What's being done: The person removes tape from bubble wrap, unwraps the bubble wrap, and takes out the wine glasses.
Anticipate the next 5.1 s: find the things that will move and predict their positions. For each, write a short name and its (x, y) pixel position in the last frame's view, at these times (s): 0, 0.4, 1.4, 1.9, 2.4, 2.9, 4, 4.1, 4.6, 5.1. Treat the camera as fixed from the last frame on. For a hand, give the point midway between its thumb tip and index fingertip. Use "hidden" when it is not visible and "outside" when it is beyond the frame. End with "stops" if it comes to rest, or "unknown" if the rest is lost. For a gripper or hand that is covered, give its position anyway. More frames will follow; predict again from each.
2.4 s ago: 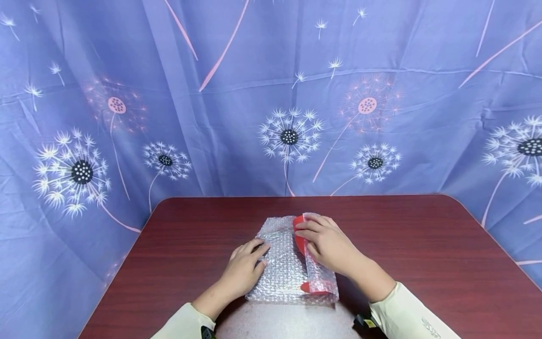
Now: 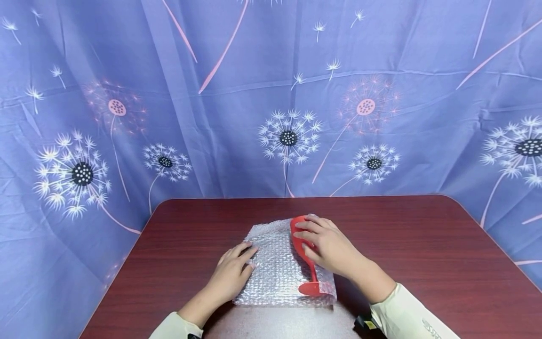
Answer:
clear bubble wrap sheet: (282, 265) (281, 265) (279, 265) (277, 265) (276, 265) (275, 264) (272, 263) (272, 263) (270, 262) (267, 261)
left hand: (258, 255) (255, 257) (250, 257) (246, 257) (243, 258) (241, 257) (235, 256) (234, 257) (230, 256) (227, 257)

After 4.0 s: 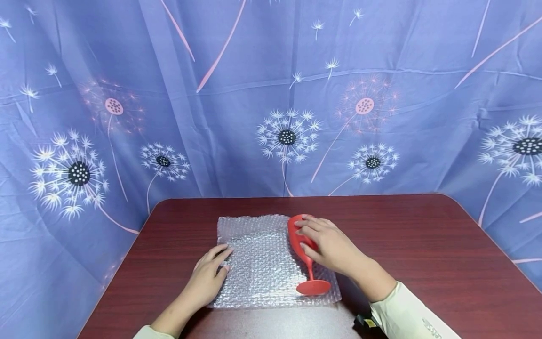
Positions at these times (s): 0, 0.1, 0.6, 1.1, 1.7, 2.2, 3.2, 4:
clear bubble wrap sheet: (271, 263) (271, 263) (268, 262) (266, 261) (263, 261) (262, 260) stops
left hand: (233, 256) (233, 256) (229, 256) (225, 256) (223, 256) (220, 256) stops

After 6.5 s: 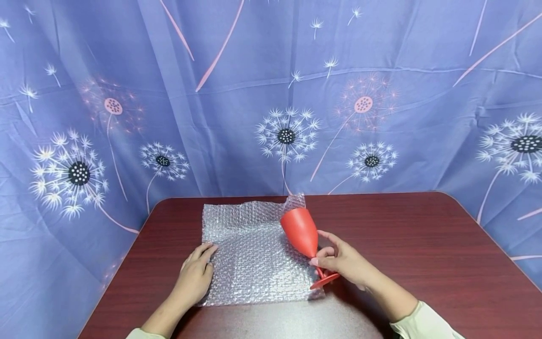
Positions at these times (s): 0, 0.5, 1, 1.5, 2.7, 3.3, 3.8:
red plastic wine glass: (307, 245) (310, 235) (324, 220) (334, 211) (352, 205) stops
right hand: (317, 246) (318, 244) (325, 240) (331, 233) (347, 217) stops

